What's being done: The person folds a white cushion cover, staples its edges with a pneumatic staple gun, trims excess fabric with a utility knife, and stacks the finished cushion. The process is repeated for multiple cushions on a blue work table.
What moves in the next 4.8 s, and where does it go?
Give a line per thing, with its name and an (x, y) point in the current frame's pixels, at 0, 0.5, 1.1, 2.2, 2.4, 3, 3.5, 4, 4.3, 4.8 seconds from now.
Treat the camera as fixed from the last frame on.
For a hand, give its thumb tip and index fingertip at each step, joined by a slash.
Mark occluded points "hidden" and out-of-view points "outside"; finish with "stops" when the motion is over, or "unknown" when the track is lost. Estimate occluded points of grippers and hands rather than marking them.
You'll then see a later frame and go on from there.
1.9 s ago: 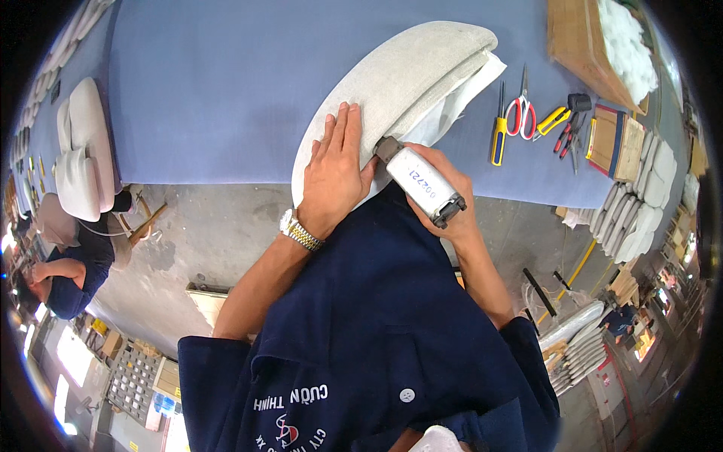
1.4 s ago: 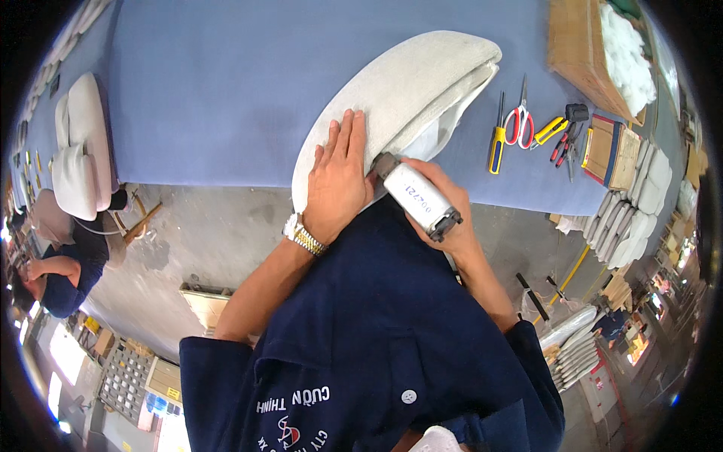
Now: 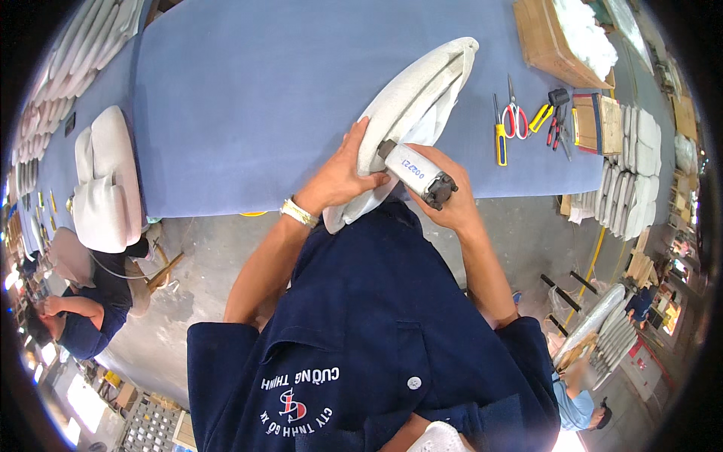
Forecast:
silver pneumatic staple gun: (416, 173) (418, 188) (422, 198) (408, 202) (408, 206) (404, 215) (397, 215) (402, 225) (396, 223) (391, 233)
left hand: (385, 176)/(363, 119) (375, 179)/(360, 129) (379, 185)/(366, 129) (373, 202)/(359, 136) (371, 199)/(357, 140) (368, 202)/(356, 142) (368, 205)/(355, 141) (361, 210)/(350, 153) (358, 210)/(350, 151) (356, 215)/(351, 155)
right hand: (411, 187)/(408, 147) (409, 198)/(408, 158) (407, 209)/(407, 166) (397, 209)/(396, 171) (395, 216)/(398, 176) (392, 224)/(393, 183) (385, 222)/(384, 183) (389, 232)/(389, 194) (385, 230)/(384, 192) (379, 240)/(381, 201)

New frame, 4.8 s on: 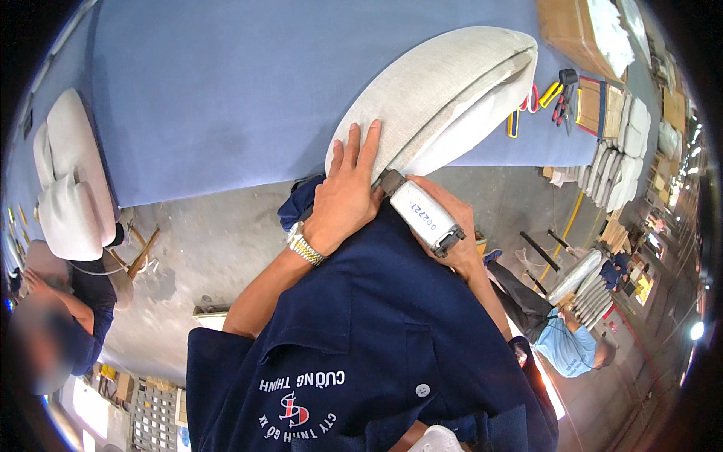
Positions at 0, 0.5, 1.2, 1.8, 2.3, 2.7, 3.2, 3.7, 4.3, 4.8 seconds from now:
white fabric-covered cushion: (433, 102) (440, 100) (434, 103) (433, 104) (435, 100) (434, 106) (432, 111) (423, 131) (325, 92) (380, 57)
silver pneumatic staple gun: (421, 212) (414, 206) (409, 213) (416, 221) (410, 227) (480, 193) (469, 124) stops
left hand: (376, 188)/(375, 121) (371, 184)/(359, 118) (367, 186)/(353, 121) (364, 194)/(352, 126) (363, 198)/(354, 131) (384, 191)/(369, 131) (394, 198)/(372, 152) (322, 205)/(286, 178) (270, 74)/(238, 58) (337, 15)/outside
right hand: (409, 220)/(411, 177) (404, 215)/(408, 171) (398, 220)/(400, 173) (405, 225)/(400, 180) (400, 233)/(395, 182) (470, 208)/(474, 170) (522, 75)/(507, 67) (514, 82)/(488, 70) (524, 101)/(525, 93) (536, 94)/(537, 98)

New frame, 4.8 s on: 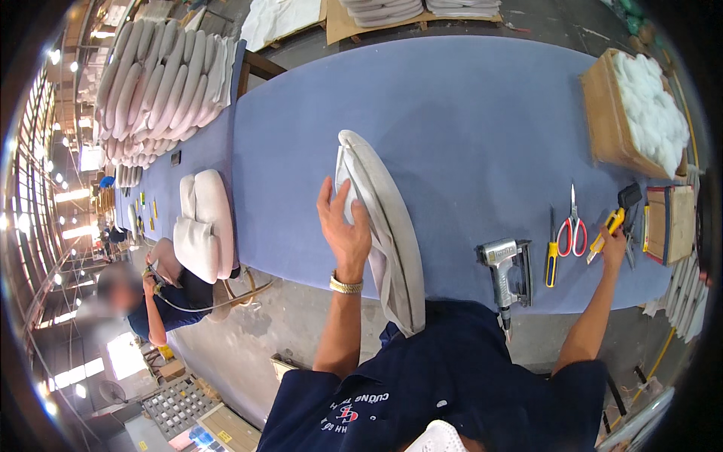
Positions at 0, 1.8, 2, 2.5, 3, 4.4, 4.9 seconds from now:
white fabric-covered cushion: (386, 232) (384, 219) (384, 217) (383, 215) (384, 215) (391, 245) (387, 247)
yellow utility knife: (608, 229) (381, 144) (383, 147) (385, 156) (396, 176) (440, 291) (422, 314)
strip of white fabric: hidden hidden hidden (346, 147) (345, 145) (430, 190) (411, 201)
left hand: (356, 202)/(346, 181) (361, 147)/(354, 154) (360, 145)/(354, 151) (356, 147)/(352, 156) (351, 151)/(346, 159) (403, 209)/(392, 214) (393, 207)/(388, 215)
right hand: (603, 223)/(605, 227) (375, 149)/(373, 136) (379, 152)/(378, 140) (380, 163)/(380, 150) (393, 185)/(390, 170) (416, 263)/(419, 249) (411, 280)/(413, 267)

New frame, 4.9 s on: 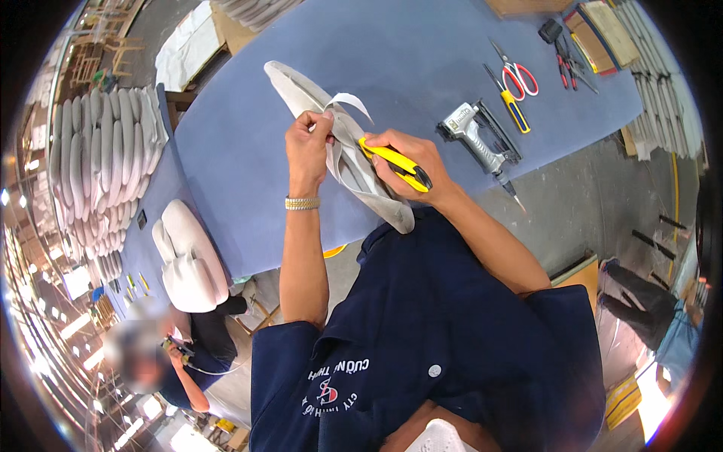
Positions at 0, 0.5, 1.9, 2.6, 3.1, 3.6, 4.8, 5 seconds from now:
white fabric-covered cushion: (343, 153) (344, 150) (338, 147) (334, 140) (332, 145) (333, 143) (334, 147) (315, 138)
yellow utility knife: (396, 164) (398, 173) (403, 180) (430, 220) (431, 215) (432, 211) (413, 226) (434, 203)
strip of white fabric: (342, 99) (349, 97) (328, 120) (357, 132) (386, 162) (380, 160) (378, 100) (376, 95)
left hand: (329, 111)/(329, 123) (347, 126)/(338, 128) (334, 138)/(332, 155) (359, 144)/(362, 156) (383, 189)/(373, 163) (367, 177)/(363, 175) (371, 102)/(368, 111) (384, 114)/(373, 121)
right hand: (378, 162)/(372, 145) (379, 170)/(372, 151) (383, 172)/(376, 155) (409, 209)/(404, 193) (406, 208)/(401, 190) (407, 204)/(403, 186) (395, 231)/(389, 210) (426, 204)/(424, 185)

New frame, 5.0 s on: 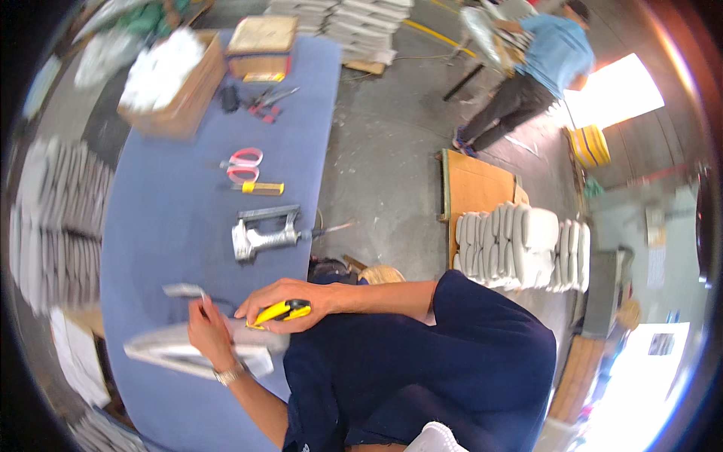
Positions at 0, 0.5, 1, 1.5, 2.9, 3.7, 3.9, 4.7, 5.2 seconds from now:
white fabric-covered cushion: (198, 348) (227, 365) (227, 365) (227, 365) (227, 365) (223, 352) (217, 364) (252, 327) (258, 336)
yellow utility knife: (281, 312) (313, 203) (248, 147) stops
strip of white fabric: (189, 292) (186, 328) (222, 338) (306, 404) hidden hidden hidden hidden hidden
left hand: (204, 296)/(206, 306) (195, 347)/(188, 351) (251, 365)/(245, 365) (334, 420)/(334, 416) (307, 402)/(308, 401) (246, 371)/(247, 375) (238, 367)/(229, 381) (305, 354)/(305, 357) (284, 399)/(291, 409)
right hand: (271, 324)/(257, 318) (314, 219)/(319, 203) (252, 148)/(241, 134) (331, 402)/(266, 380) (263, 407)/(221, 393) (246, 328)/(253, 315) (249, 341)/(255, 331) (219, 265)/(218, 262) (216, 276)/(204, 271)

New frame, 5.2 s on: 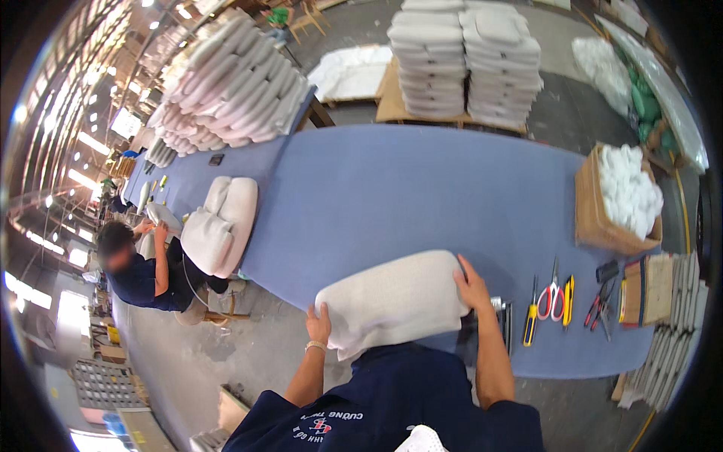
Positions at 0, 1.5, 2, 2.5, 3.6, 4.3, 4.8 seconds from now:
white fabric-covered cushion: (392, 302) (407, 322) (420, 318) (414, 318) (421, 322) (408, 312) (394, 312)
left hand: (323, 306)/(311, 307) (444, 274)/(441, 272) (445, 269)/(445, 268) (452, 280)/(457, 263) (468, 260)/(464, 254) (411, 334)/(427, 301) (303, 326)/(326, 314)
right hand: (455, 272)/(459, 257) (460, 265)/(468, 262) (469, 251)/(463, 254) (471, 247)/(452, 250) (476, 251)/(473, 244) (470, 249)/(466, 249) (484, 231)/(474, 243)

